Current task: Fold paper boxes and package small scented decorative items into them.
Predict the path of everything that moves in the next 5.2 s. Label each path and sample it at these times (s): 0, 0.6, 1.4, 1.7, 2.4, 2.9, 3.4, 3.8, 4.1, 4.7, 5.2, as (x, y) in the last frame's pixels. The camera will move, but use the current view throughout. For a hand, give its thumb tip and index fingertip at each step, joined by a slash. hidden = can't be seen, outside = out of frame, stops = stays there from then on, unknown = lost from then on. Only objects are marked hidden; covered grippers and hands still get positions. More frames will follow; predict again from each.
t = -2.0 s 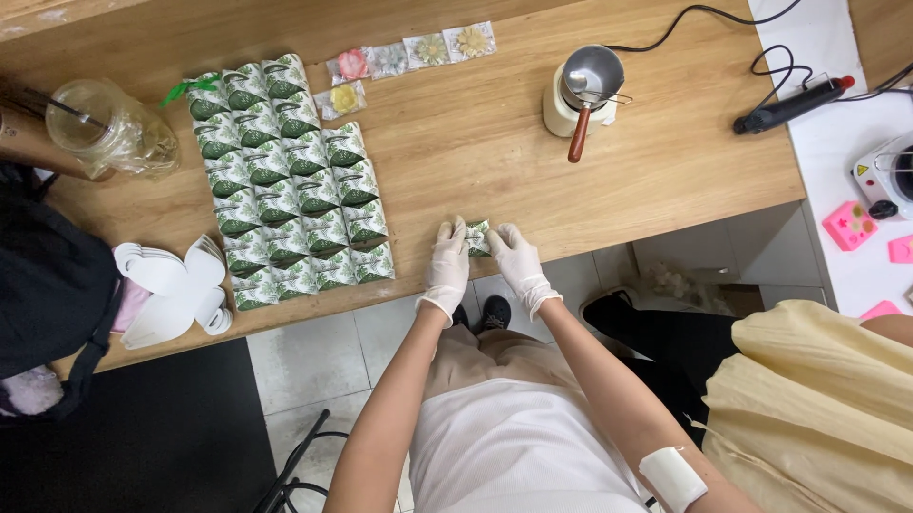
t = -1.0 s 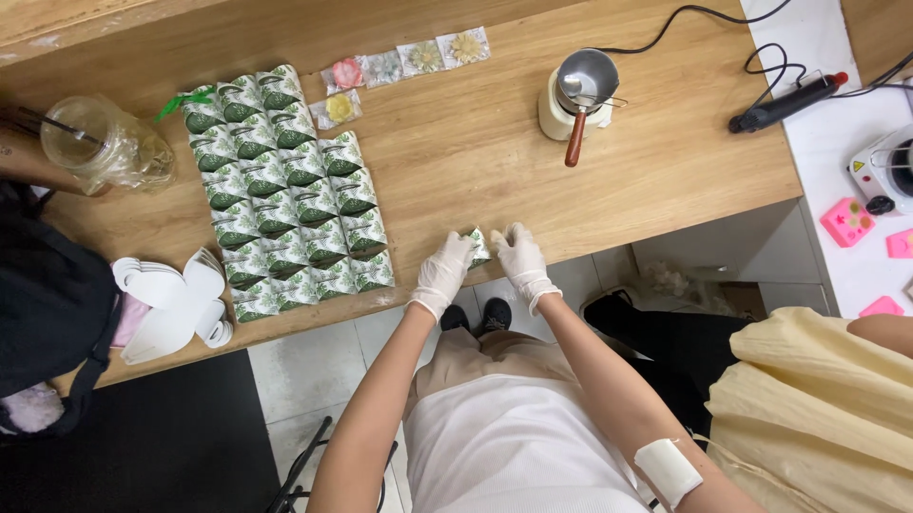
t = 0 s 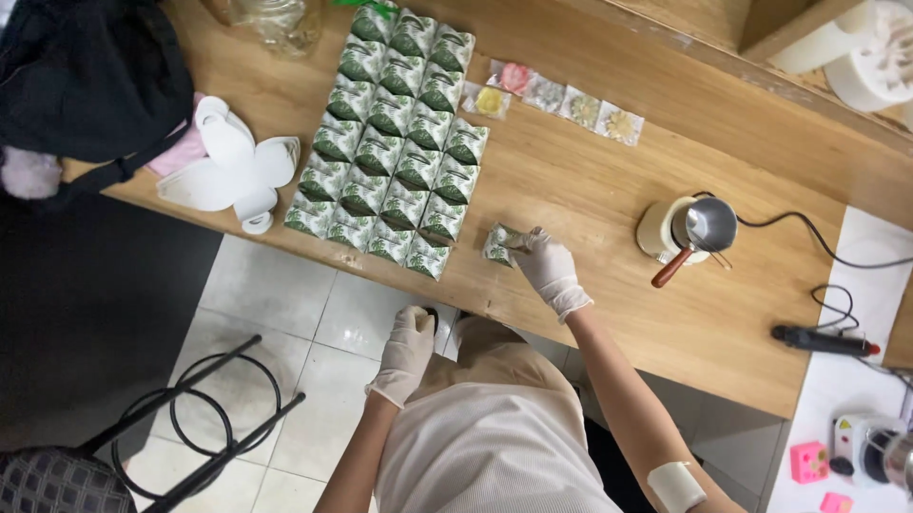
green leaf-print paper box: (501, 244) (461, 277) (465, 277) (480, 280) stops
leaf-print petal box with white inside: (235, 171) (235, 171) (235, 171) (235, 171) (234, 201) (543, 218) (567, 259) (582, 266) (588, 261) stops
yellow flower in clear packet: (488, 100) (488, 100) (488, 100) (488, 100) (488, 100) (488, 100) (488, 100) (488, 100) (488, 100) (571, 158) (586, 154)
left hand: (435, 322)/(426, 316) (441, 289)/(416, 279) (392, 295)/(380, 283) (290, 266)/(251, 232) (235, 229)/(240, 217) (516, 275)/(532, 267) (566, 300)/(569, 293) (586, 335)/(587, 292) (514, 352)/(496, 322) (482, 357)/(466, 331) (521, 170)/(524, 120)
right hand: (512, 256)/(512, 248) (476, 280)/(471, 274) (471, 286)/(472, 271) (466, 287)/(472, 266) (507, 301)/(515, 282) (611, 301)/(616, 292) (634, 267)/(629, 259) (560, 150)/(543, 149) (522, 110)/(507, 110) (573, 147)/(588, 155) (576, 149)/(592, 153)

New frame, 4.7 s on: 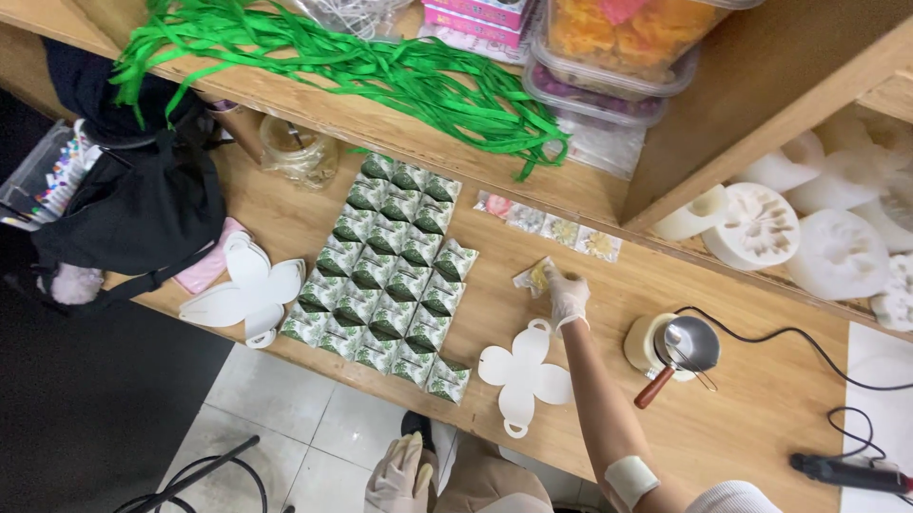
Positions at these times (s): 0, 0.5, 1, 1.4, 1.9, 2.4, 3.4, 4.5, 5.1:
leaf-print petal box with white inside: (524, 375) (524, 375) (524, 375) (524, 375) (524, 375) (541, 397) (542, 410) stops
yellow flower in clear packet: (535, 276) (546, 275) (594, 340) (545, 381) (541, 382) (542, 387) (538, 402) stops
left hand: (431, 466)/(417, 435) (477, 286)/(481, 244) (486, 296)/(488, 255) (515, 359)/(504, 335) (511, 422)/(490, 411) (541, 442)/(544, 455) (519, 402)/(505, 387) (522, 396)/(514, 375) (523, 402)/(526, 372)
right hand: (548, 264)/(566, 272) (549, 267)/(565, 272) (596, 333)/(609, 331) (543, 389)/(548, 375) (545, 385)/(548, 366) (554, 374)/(581, 337) (554, 416)/(568, 398) (553, 419)/(565, 399) (551, 415)/(566, 390)

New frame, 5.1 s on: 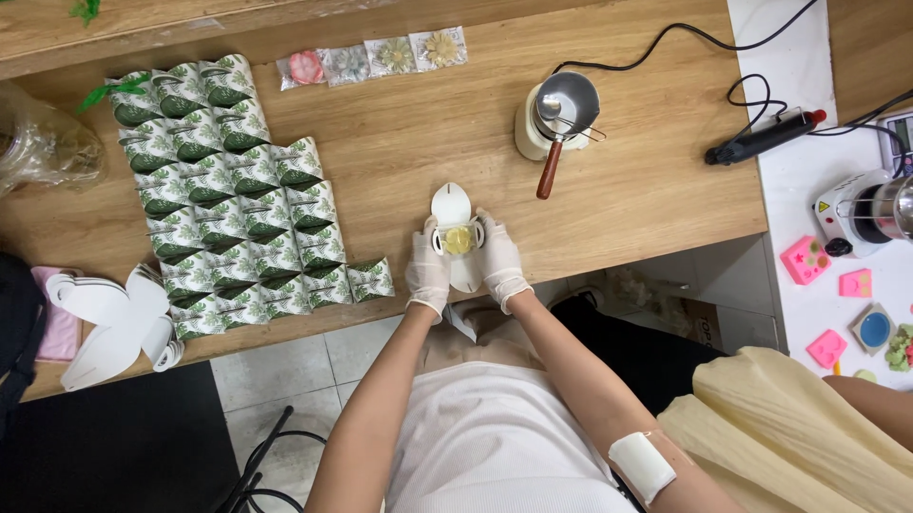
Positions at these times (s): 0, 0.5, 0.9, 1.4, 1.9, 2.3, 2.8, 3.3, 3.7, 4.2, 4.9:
left hand: (447, 248)/(434, 218) (462, 250)/(447, 208) (453, 229)/(448, 210) (456, 233)/(456, 207) (454, 229)/(454, 227) (459, 233)/(456, 231) (431, 232)/(406, 207) (446, 244)/(457, 212) (453, 243)/(468, 215) (458, 233)/(469, 216) (450, 257)/(432, 205)
right hand: (479, 242)/(481, 211) (473, 253)/(471, 213) (461, 249)/(468, 215) (464, 242)/(458, 221) (475, 242)/(473, 214) (474, 242)/(473, 228) (473, 238)/(476, 231) (473, 239)/(475, 230) (478, 236)/(474, 230) (479, 230)/(479, 239) (462, 230)/(468, 208)

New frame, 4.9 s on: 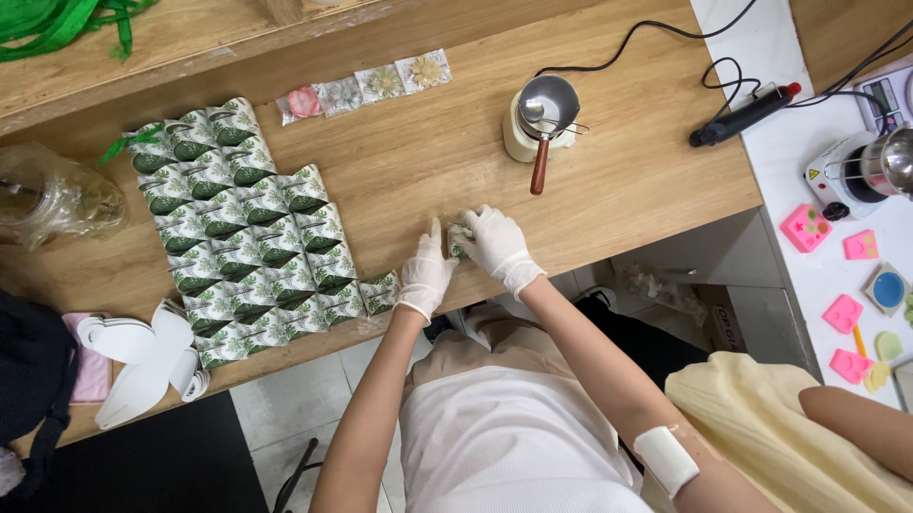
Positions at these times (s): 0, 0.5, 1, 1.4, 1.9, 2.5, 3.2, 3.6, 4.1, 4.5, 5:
leaf-print petal box with white inside: (459, 239) (469, 231) (468, 235) (470, 236) (474, 239) (477, 237) (386, 170) (303, 148) (297, 150) (288, 121) (288, 121)
left hand: (456, 264)/(434, 216) (438, 253)/(424, 253) (459, 244)/(446, 223) (468, 252)/(451, 217) (460, 243)/(461, 241) (469, 238)/(465, 240) (343, 378)/(337, 386) (405, 447)/(398, 450) (342, 418)/(340, 421) (187, 382)/(158, 362) (198, 377)/(184, 367)
right hand: (464, 235)/(468, 214) (490, 227)/(473, 211) (478, 236)/(479, 223) (477, 236)/(486, 239) (483, 238)/(491, 237) (482, 244)/(491, 241) (356, 183)/(352, 174) (263, 136)/(263, 127) (264, 146)/(256, 141) (324, 177)/(308, 151) (381, 207)/(367, 178)

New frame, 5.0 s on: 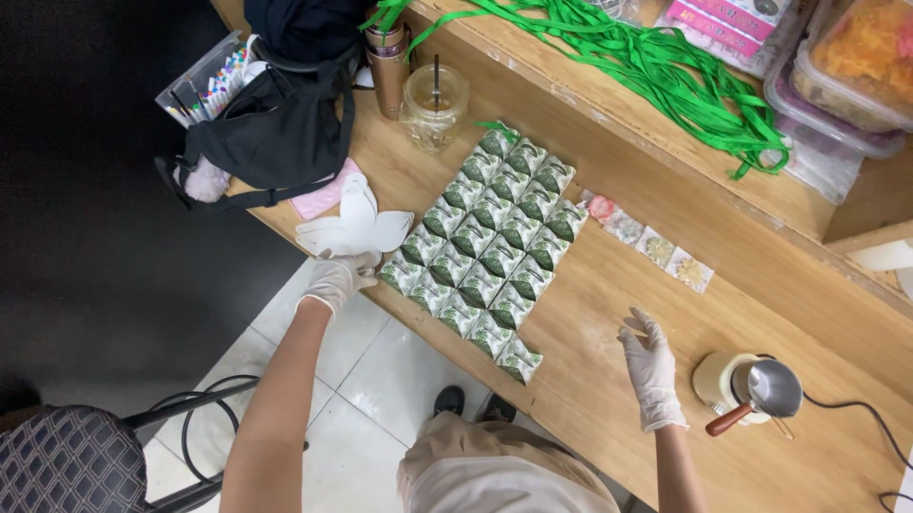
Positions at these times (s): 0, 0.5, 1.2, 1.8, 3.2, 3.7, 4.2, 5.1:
leaf-print petal box with white inside: (357, 232) (357, 224) (346, 212) (345, 211) (621, 342) (614, 326) stops
pink flower in clear packet: (599, 208) (599, 208) (599, 208) (599, 208) (599, 208) (602, 164) (615, 188) (653, 391)
left hand: (372, 284)/(371, 268) (362, 253)/(362, 247) (368, 262)/(365, 247) (372, 252)/(371, 238) (602, 366)/(592, 339) (507, 421)/(492, 394) (487, 422)/(484, 400) (642, 389)/(638, 377)
right hand: (622, 334)/(632, 309) (621, 349)/(626, 329) (640, 375)/(647, 357) (646, 387)/(649, 370) (662, 271)/(653, 262) (606, 170)/(613, 159) (615, 178)/(608, 171) (663, 399)/(649, 389)

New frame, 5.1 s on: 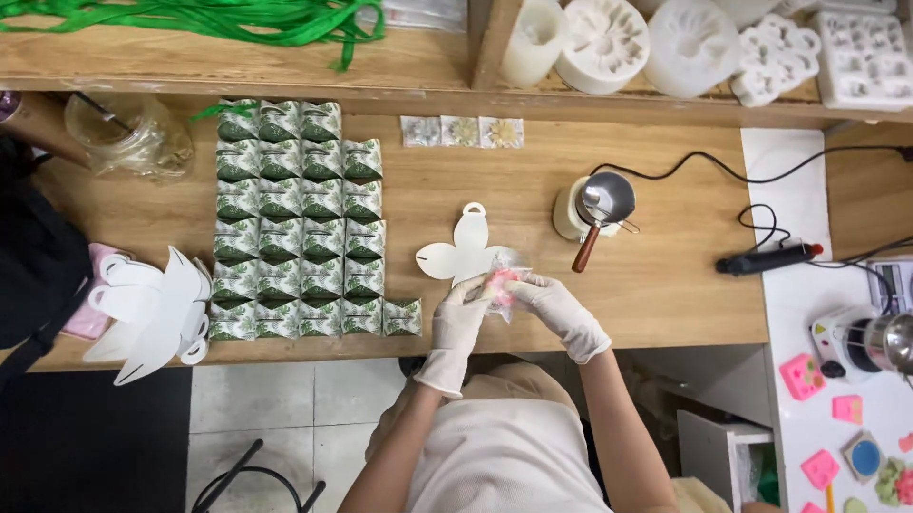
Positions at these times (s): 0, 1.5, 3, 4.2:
leaf-print petal box with white inside: (468, 256) (479, 252) (479, 272) (485, 264)
pink flower in clear packet: (501, 285) (482, 250) (479, 269) hidden
left hand: (492, 288)/(489, 277) (491, 299)/(496, 305) (463, 273)/(450, 258) (473, 271)/(479, 256)
right hand: (514, 284)/(503, 280) (488, 223)/(511, 183) (493, 272)/(505, 272) (487, 281)/(501, 244)

